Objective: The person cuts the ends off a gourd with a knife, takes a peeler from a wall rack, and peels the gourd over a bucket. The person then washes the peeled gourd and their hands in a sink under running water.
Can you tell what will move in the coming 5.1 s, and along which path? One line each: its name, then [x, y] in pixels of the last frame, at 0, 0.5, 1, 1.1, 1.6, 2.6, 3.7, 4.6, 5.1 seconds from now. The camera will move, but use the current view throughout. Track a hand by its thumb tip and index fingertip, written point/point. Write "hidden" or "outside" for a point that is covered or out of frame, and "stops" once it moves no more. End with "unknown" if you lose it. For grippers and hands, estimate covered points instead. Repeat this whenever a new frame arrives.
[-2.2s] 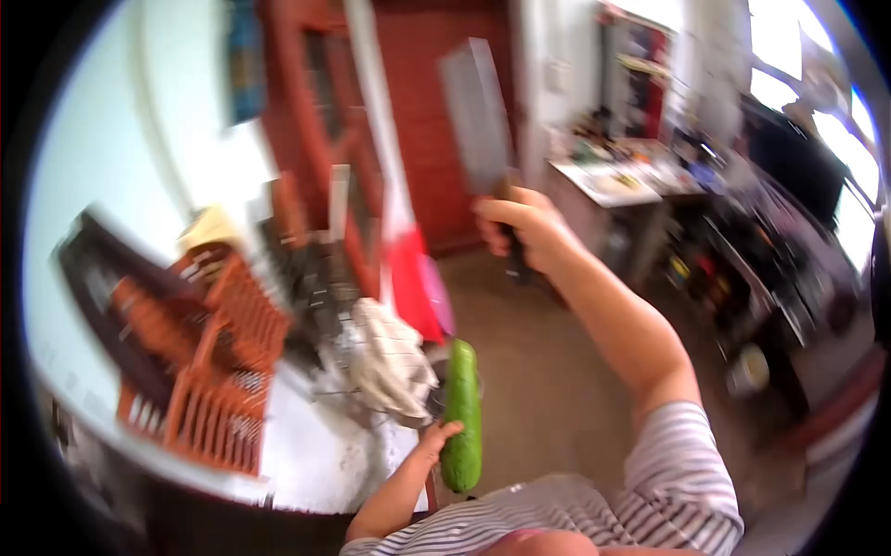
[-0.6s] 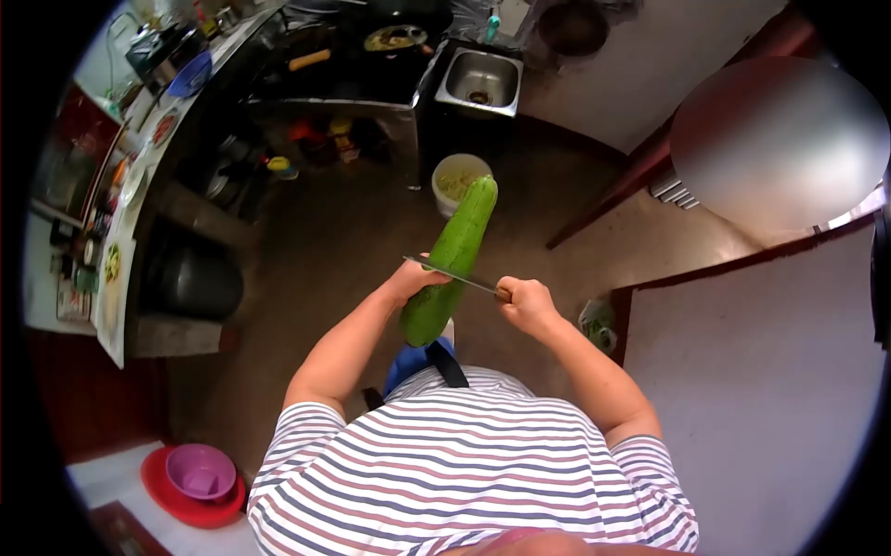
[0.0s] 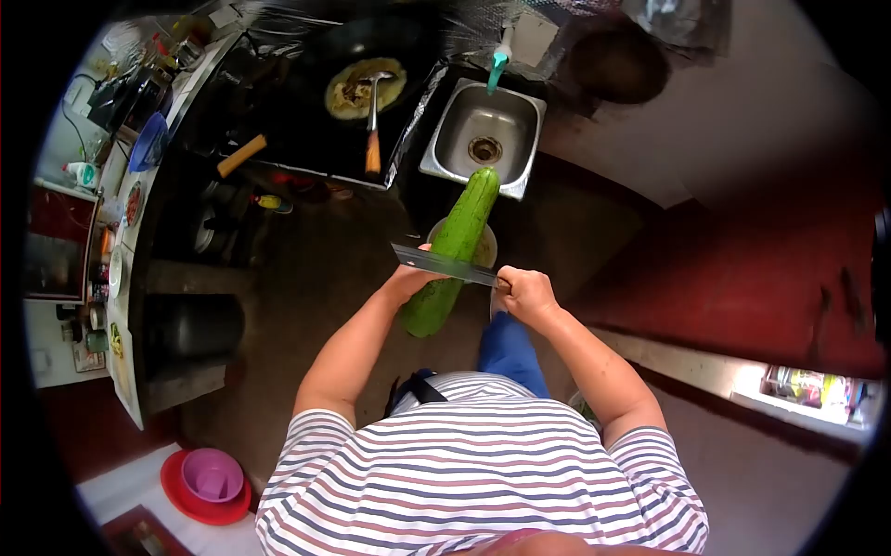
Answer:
long green gourd (tapered part): [452, 250] [488, 179] [504, 147] [504, 147] [504, 147] [504, 147] [493, 140] [492, 226] [456, 245]
thick green gourd half: hidden hidden [485, 187] [515, 194] [472, 246] [445, 276] [478, 162] stops
steel cleaver: [448, 265] [502, 168] [511, 153] [521, 168] [528, 178] [482, 249] [520, 247] [554, 178] [487, 209]
left hand: [454, 271]/[455, 255] [499, 173]/[494, 165] [501, 177]/[484, 150] [523, 186]/[522, 141] [481, 210]/[468, 194] [463, 255]/[452, 237] [513, 158]/[527, 138] [481, 227]/[475, 217] [475, 234]/[473, 222]
right hand: [501, 285]/[506, 283] [540, 181]/[543, 180] [519, 186]/[519, 195] [514, 191]/[505, 200] [500, 209]/[500, 202] [505, 266]/[506, 262] [530, 276]/[534, 282] [532, 200]/[521, 202] [511, 236]/[513, 230]

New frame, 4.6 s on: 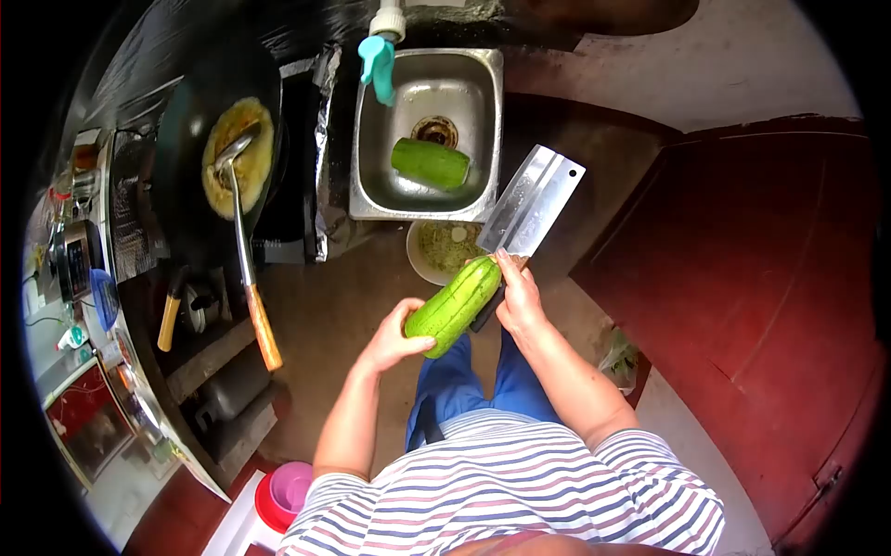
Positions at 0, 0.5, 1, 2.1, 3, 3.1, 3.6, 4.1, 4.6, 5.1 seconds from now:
long green gourd (tapered part): [454, 304] [422, 319] [416, 341] [395, 338] [400, 478] [404, 496] outside outside outside outside
steel cleaver: [529, 208] [440, 291] [413, 318] [438, 169] [416, 199] [416, 199] hidden hidden hidden hidden
left hand: [434, 342]/[428, 305] [437, 315]/[433, 284] [421, 301]/[428, 285] [370, 332]/[385, 319] [376, 490]/[385, 473] [384, 509]/[390, 494] outside outside outside outside
right hand: [501, 253]/[487, 255] [481, 316]/[483, 308] [468, 325]/[468, 317] [493, 208]/[502, 195] [445, 304]/[447, 293] [449, 365]/[455, 355] [393, 482]/[394, 476] outside outside outside

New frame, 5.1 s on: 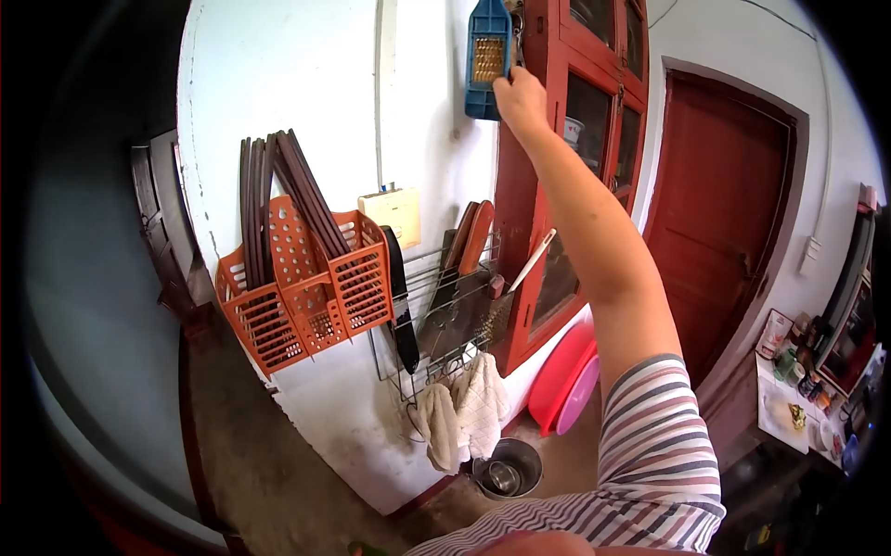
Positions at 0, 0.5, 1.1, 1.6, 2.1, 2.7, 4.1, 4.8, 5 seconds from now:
long green gourd (tapered part): [365, 549] hidden hidden hidden hidden outside hidden hidden hidden
wooden-handled metal peeler: hidden hidden hidden [579, 22] [605, 92] [755, 545] hidden hidden hidden
blue plastic grater: [487, 58] [482, 36] [544, 23] [563, 58] [527, 90] hidden hidden hidden hidden
left hand: [357, 501]/[359, 501] [365, 492]/[365, 493] [373, 487]/[371, 486] [379, 485]/[375, 483] [416, 482]/[409, 477] outside unknown
right hand: [502, 81]/[506, 79] [489, 54]/[483, 52] [558, 21]/[564, 22] [583, 60]/[593, 62] [611, 115]/[618, 114] [773, 543]/[768, 541] unknown

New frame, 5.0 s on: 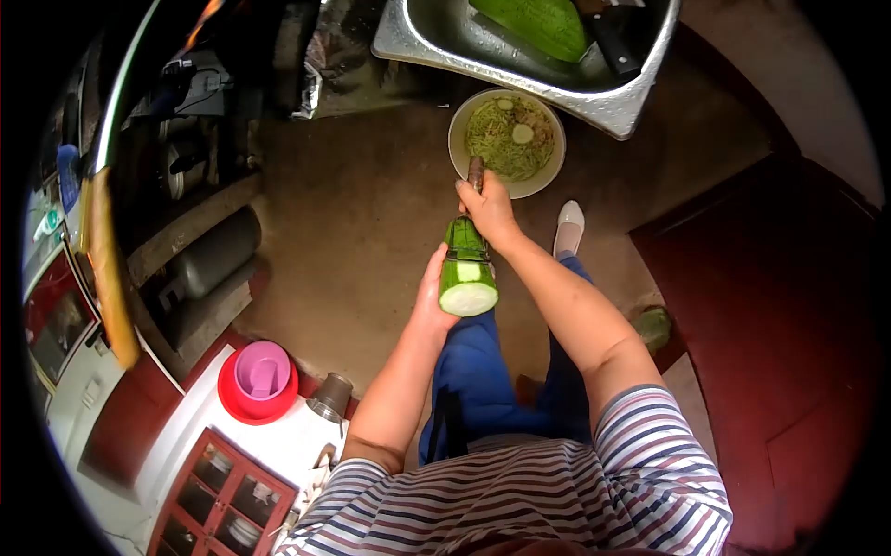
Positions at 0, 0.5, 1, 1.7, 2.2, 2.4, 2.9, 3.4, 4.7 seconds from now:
long green gourd (tapered part): [468, 268] [458, 232] [457, 210] [453, 216] [457, 205] [464, 217] [454, 214] [461, 204] [467, 211]
wooden-handled metal peeler: [471, 215] [495, 170] [482, 190] [492, 178] [486, 187] [489, 179] [491, 176] [493, 193] [494, 197]
left hand: [442, 245]/[475, 247] [436, 217]/[468, 218] [447, 195]/[463, 193] [435, 206]/[461, 207] [439, 192]/[461, 191] [442, 200]/[471, 200] [434, 200]/[461, 201] [440, 183]/[468, 187] [453, 192]/[474, 197]
right hand: [458, 183]/[468, 189] [498, 150]/[500, 155] [481, 161]/[485, 166] [490, 158]/[490, 163] [486, 160]/[489, 162] [486, 154]/[490, 161] [491, 155]/[492, 161] [492, 167]/[495, 168] [493, 172]/[496, 175]

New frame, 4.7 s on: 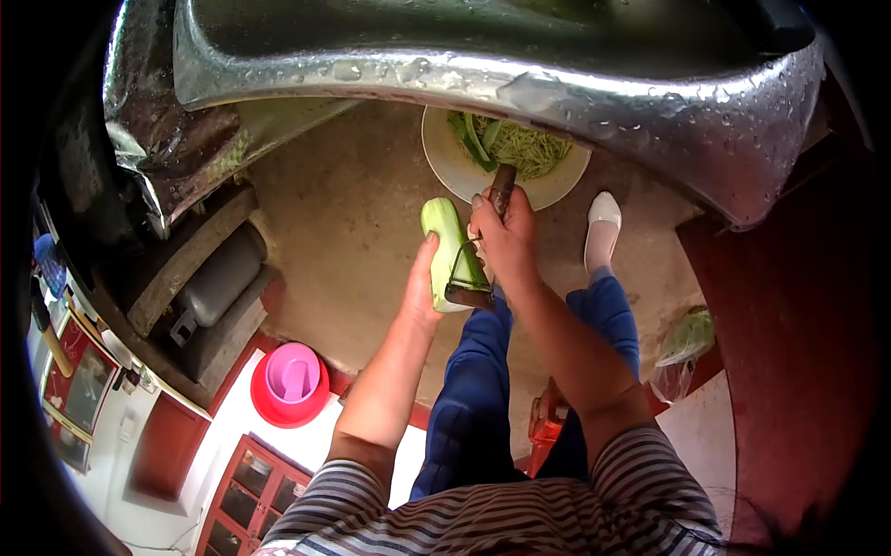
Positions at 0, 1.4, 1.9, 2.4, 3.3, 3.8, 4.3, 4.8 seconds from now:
long green gourd (tapered part): [451, 254] [453, 259] [449, 256] [452, 250] [426, 261] [445, 259] [459, 270] [425, 260]
wooden-handled metal peeler: [483, 242] [472, 230] [503, 223] [493, 241] [494, 225] [479, 243] [479, 218] [476, 203]
left hand: [428, 231]/[462, 229] [427, 229]/[459, 229] [426, 234]/[460, 234] [428, 230]/[464, 225] [406, 254]/[436, 241] [426, 228]/[457, 230] [437, 234]/[474, 238] [396, 235]/[435, 229]
right hand: [479, 201]/[484, 204] [460, 191]/[466, 195] [504, 175]/[507, 180] [493, 197]/[501, 198] [487, 182]/[490, 189] [472, 213]/[482, 202] [470, 185]/[477, 186] [472, 169]/[476, 177]

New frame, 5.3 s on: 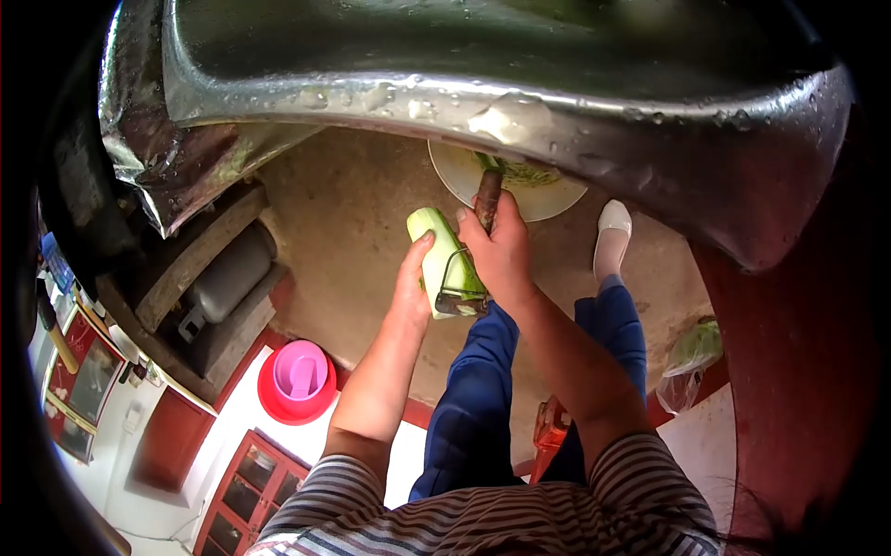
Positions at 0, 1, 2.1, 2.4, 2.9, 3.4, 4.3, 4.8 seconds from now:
long green gourd (tapered part): [444, 261] [443, 289] [461, 302] [448, 309] [446, 292] [452, 279] [459, 284] [443, 284]
wooden-handled metal peeler: [472, 250] [487, 208] [480, 219] [485, 208] [493, 202] [487, 228] [477, 237] [489, 214]
left hand: [427, 231]/[450, 231] [424, 263]/[462, 263] [446, 266]/[484, 269] [433, 284]/[469, 279] [439, 268]/[468, 266] [439, 252]/[462, 253] [446, 252]/[477, 254] [422, 257]/[456, 253]
right hand: [464, 211]/[475, 204] [485, 175]/[485, 187] [478, 189]/[484, 193] [485, 170]/[486, 182] [493, 161]/[498, 171] [490, 190]/[497, 190] [469, 205]/[476, 205] [487, 179]/[491, 187]

